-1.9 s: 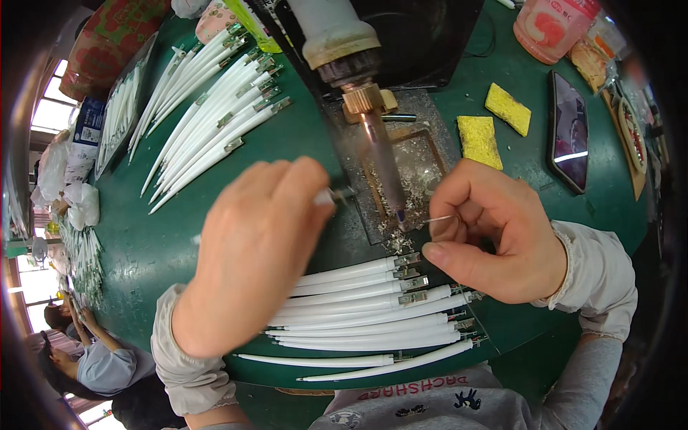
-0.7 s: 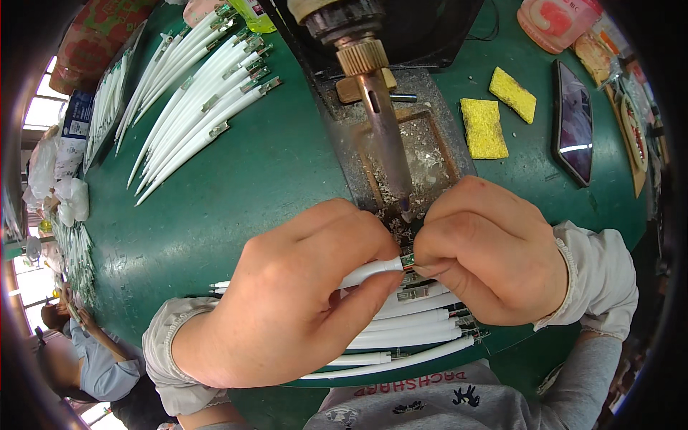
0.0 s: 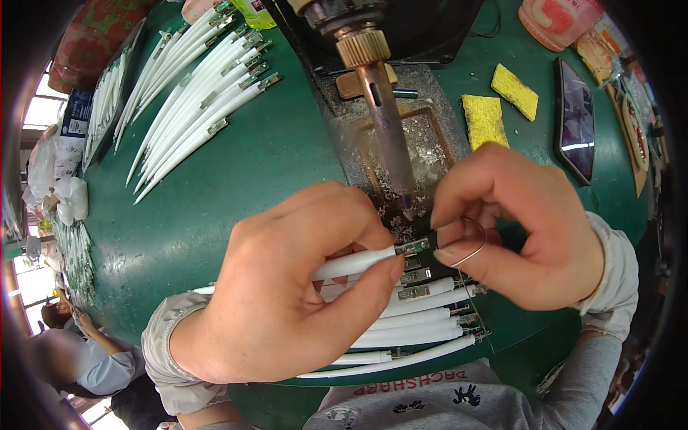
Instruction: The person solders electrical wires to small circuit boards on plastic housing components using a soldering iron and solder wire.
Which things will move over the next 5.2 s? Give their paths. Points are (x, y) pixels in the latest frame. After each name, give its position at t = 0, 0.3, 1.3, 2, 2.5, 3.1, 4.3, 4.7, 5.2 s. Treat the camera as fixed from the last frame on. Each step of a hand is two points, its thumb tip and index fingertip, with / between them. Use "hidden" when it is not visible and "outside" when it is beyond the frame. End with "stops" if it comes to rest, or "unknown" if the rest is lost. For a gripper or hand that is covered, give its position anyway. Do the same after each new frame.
thin solder wire: (476, 248) (468, 262) (454, 272) (455, 269) (453, 271) (452, 270) (453, 272) (473, 274) (470, 271)
white pen housing with circuit board: (342, 266) (332, 250) (325, 252) (337, 251) (321, 244) (319, 241) (337, 273) (339, 267) (307, 246)
white pen housing with circuit board: (178, 155) (178, 155) (178, 155) (178, 155) (178, 155) (178, 155) (178, 155) (178, 155) (215, 125)
left hand: (376, 274)/(373, 254) (373, 255)/(360, 237) (379, 259)/(358, 241) (382, 255)/(369, 235) (377, 243)/(357, 224) (376, 242)/(352, 221) (375, 280)/(364, 260) (382, 266)/(372, 253) (205, 142)/(202, 136)
right hand: (453, 252)/(451, 227) (453, 287)/(462, 238) (466, 238)/(478, 203) (444, 240)/(442, 194) (454, 217)/(464, 187) (456, 222)/(470, 189) (458, 244)/(465, 201) (455, 209)/(465, 192) (450, 217)/(461, 204)

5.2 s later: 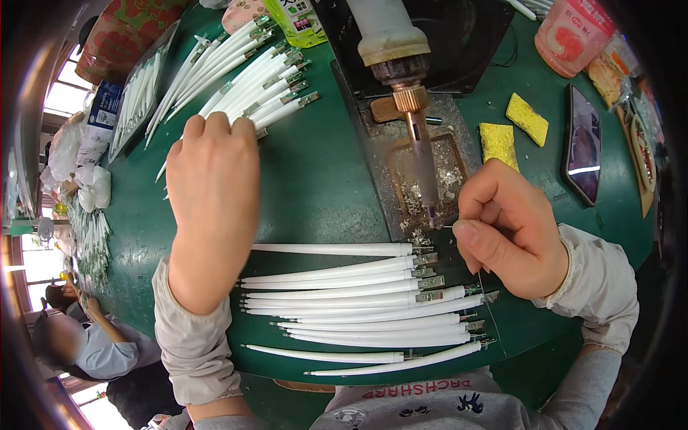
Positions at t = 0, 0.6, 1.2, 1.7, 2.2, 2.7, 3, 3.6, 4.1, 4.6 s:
thin solder wire: (479, 277) (449, 291) (451, 297) (475, 310) (478, 314) (461, 288) (465, 279) (456, 279) (472, 233) (490, 328)
white pen housing with circuit board: (259, 134) (403, 256) (372, 268) (375, 263) (380, 265) (374, 241) (384, 228) (399, 224) (411, 221) (419, 253)
left hand: (245, 149)/(242, 143) (367, 260)/(373, 244) (392, 288)/(395, 264) (403, 276)/(398, 255) (406, 283)/(400, 259) (404, 263)/(391, 238) (407, 249)/(394, 222) (409, 239)/(393, 210) (406, 244)/(399, 215) (420, 279)/(419, 243)
right hand: (464, 230)/(474, 219) (448, 266)/(446, 229) (451, 276)/(447, 249) (453, 263)/(458, 250) (458, 263)/(453, 257) (457, 271)/(461, 249) (466, 242)/(471, 222) (462, 236)/(465, 210) (458, 252)/(466, 228) (462, 277)/(452, 266)

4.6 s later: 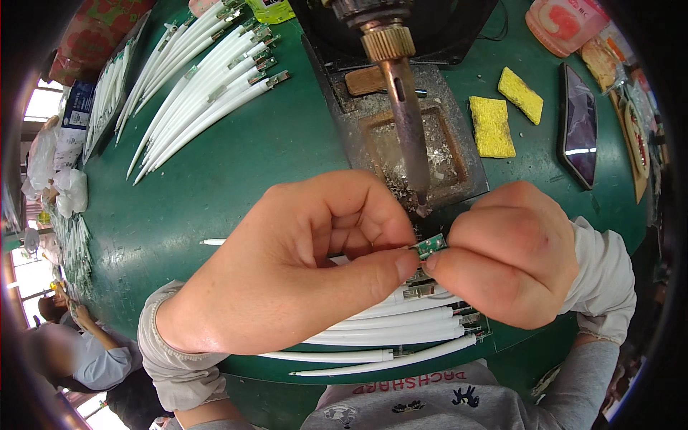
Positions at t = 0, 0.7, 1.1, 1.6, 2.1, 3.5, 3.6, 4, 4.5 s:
thin solder wire: (489, 326) (491, 264) (489, 319) (428, 281) (433, 252) (470, 271) (475, 272) (483, 271) (481, 269)
white pen housing with circuit board: (409, 249) (362, 264) (364, 263) (364, 260) (361, 262) (399, 234) (392, 236) (349, 260) (373, 239)
left hand: (409, 274)/(406, 232) (388, 276)/(386, 252) (392, 274)/(385, 249) (385, 271)/(386, 247) (390, 268)/(386, 248) (395, 262)/(381, 227) (396, 265)/(382, 230) (390, 268)/(384, 243) (359, 248)/(370, 214)
right hand: (456, 267)/(445, 258) (481, 211)/(482, 196) (443, 256)/(440, 252) (448, 256)/(439, 249) (442, 248)/(447, 230) (469, 228)/(483, 187) (477, 212)/(484, 181) (471, 208)/(478, 180) (464, 214)/(474, 191)

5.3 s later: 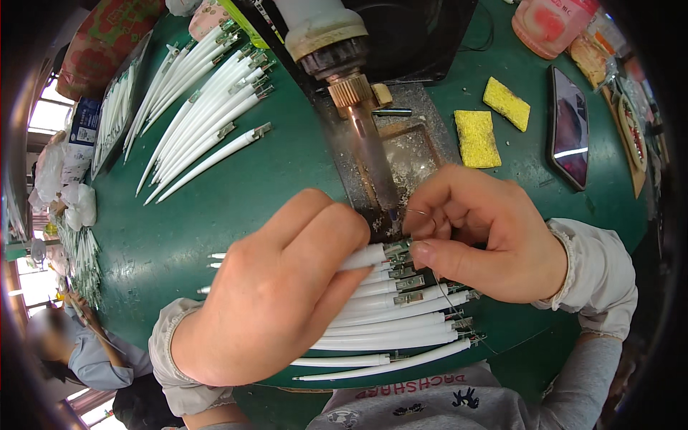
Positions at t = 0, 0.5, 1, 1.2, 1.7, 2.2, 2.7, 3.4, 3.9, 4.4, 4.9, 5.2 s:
thin solder wire: (440, 285) (440, 291) (439, 294) (438, 293) (437, 270) (434, 269) (442, 272) (436, 275) (445, 243) (464, 310) (469, 320) (461, 311)
white pen housing with circuit board: (360, 257) (345, 272) (345, 274) (347, 274) (347, 263) (345, 254) (339, 239) (336, 243) (365, 237) (388, 247) (388, 253) (363, 261)
left hand: (351, 269)/(347, 248) (375, 281)/(371, 257) (373, 287)/(374, 260) (376, 290)/(377, 262) (381, 275)/(372, 253) (374, 265)/(368, 241) (373, 247)/(366, 217) (375, 252)/(363, 221) (374, 256)/(366, 224) (380, 271)/(378, 240) (394, 277)/(388, 240) (387, 277)/(378, 250)
right hand: (427, 258)/(422, 221) (429, 268)/(422, 236) (426, 271)/(422, 239) (428, 271)/(422, 241) (427, 263)/(426, 250) (429, 265)/(418, 248) (446, 239)/(446, 216) (438, 245)/(440, 218) (433, 249)/(434, 229) (432, 255)/(424, 254) (439, 268)/(432, 257) (433, 261)/(431, 250)

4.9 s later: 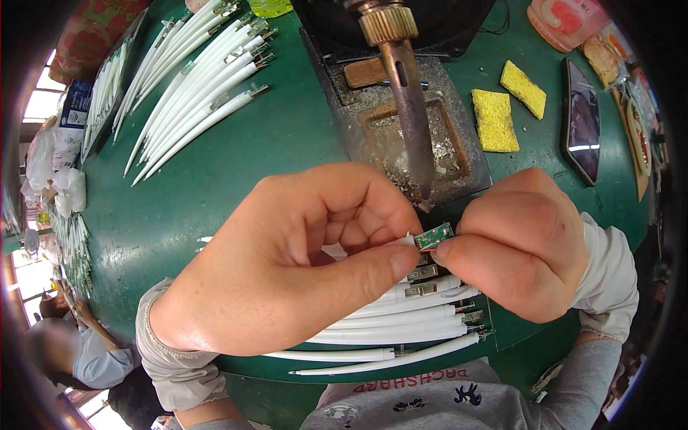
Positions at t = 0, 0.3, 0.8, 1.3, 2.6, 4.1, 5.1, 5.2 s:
thin solder wire: (489, 317) (482, 307) (474, 246) (472, 266) (481, 270) hidden (523, 305) (522, 306)
white pen housing with circuit board: (404, 241) (374, 248) (357, 256) (341, 239) (351, 266) hidden hidden hidden
bundle of white pen housings: (385, 318) (385, 318) (385, 318) (385, 318) (385, 318) (357, 311) (161, 314) (120, 306)
left hand: (413, 269)/(405, 226) (402, 268)/(391, 236) (390, 262)/(384, 238) (392, 244)/(378, 222) (385, 281)/(378, 255) (342, 383)/(359, 268) (182, 317)/(187, 283) (143, 292)/(140, 252)
right hand: (456, 258)/(456, 247) (450, 250)/(454, 239) (450, 239)/(457, 218) (465, 229)/(473, 197) (461, 223)/(472, 193) (465, 343)/(482, 311) (476, 228)/(502, 231) (475, 230)/(504, 231)

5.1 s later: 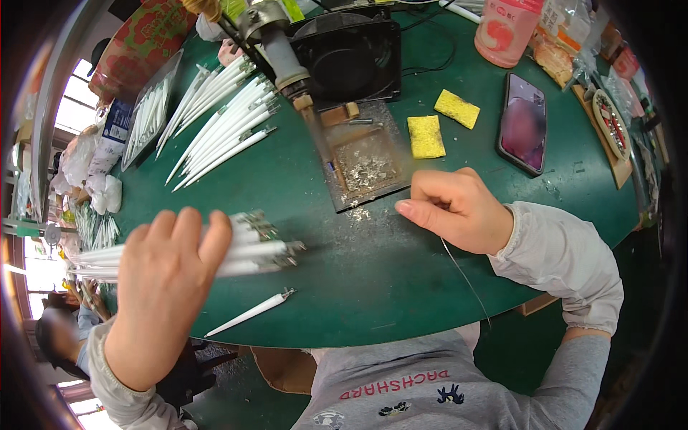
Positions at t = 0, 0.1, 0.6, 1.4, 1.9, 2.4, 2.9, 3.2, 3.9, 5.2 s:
bundle of white pen housings: (193, 254) (164, 248) (234, 291) (262, 319) (265, 328) (250, 340) (235, 317) (239, 315) (238, 327) (254, 325)
white pen housing with metal connector: (254, 312) (254, 312) (235, 319) hidden hidden hidden hidden hidden hidden hidden
left hand: (207, 257)/(217, 230) (184, 239)/(191, 211) (238, 302)/(241, 270) (281, 365)/(296, 335) (279, 379)/(301, 336) (290, 368)/(276, 318) (228, 292)/(225, 291) (236, 291)/(233, 291) (219, 285)/(231, 311) (255, 305)/(230, 278)

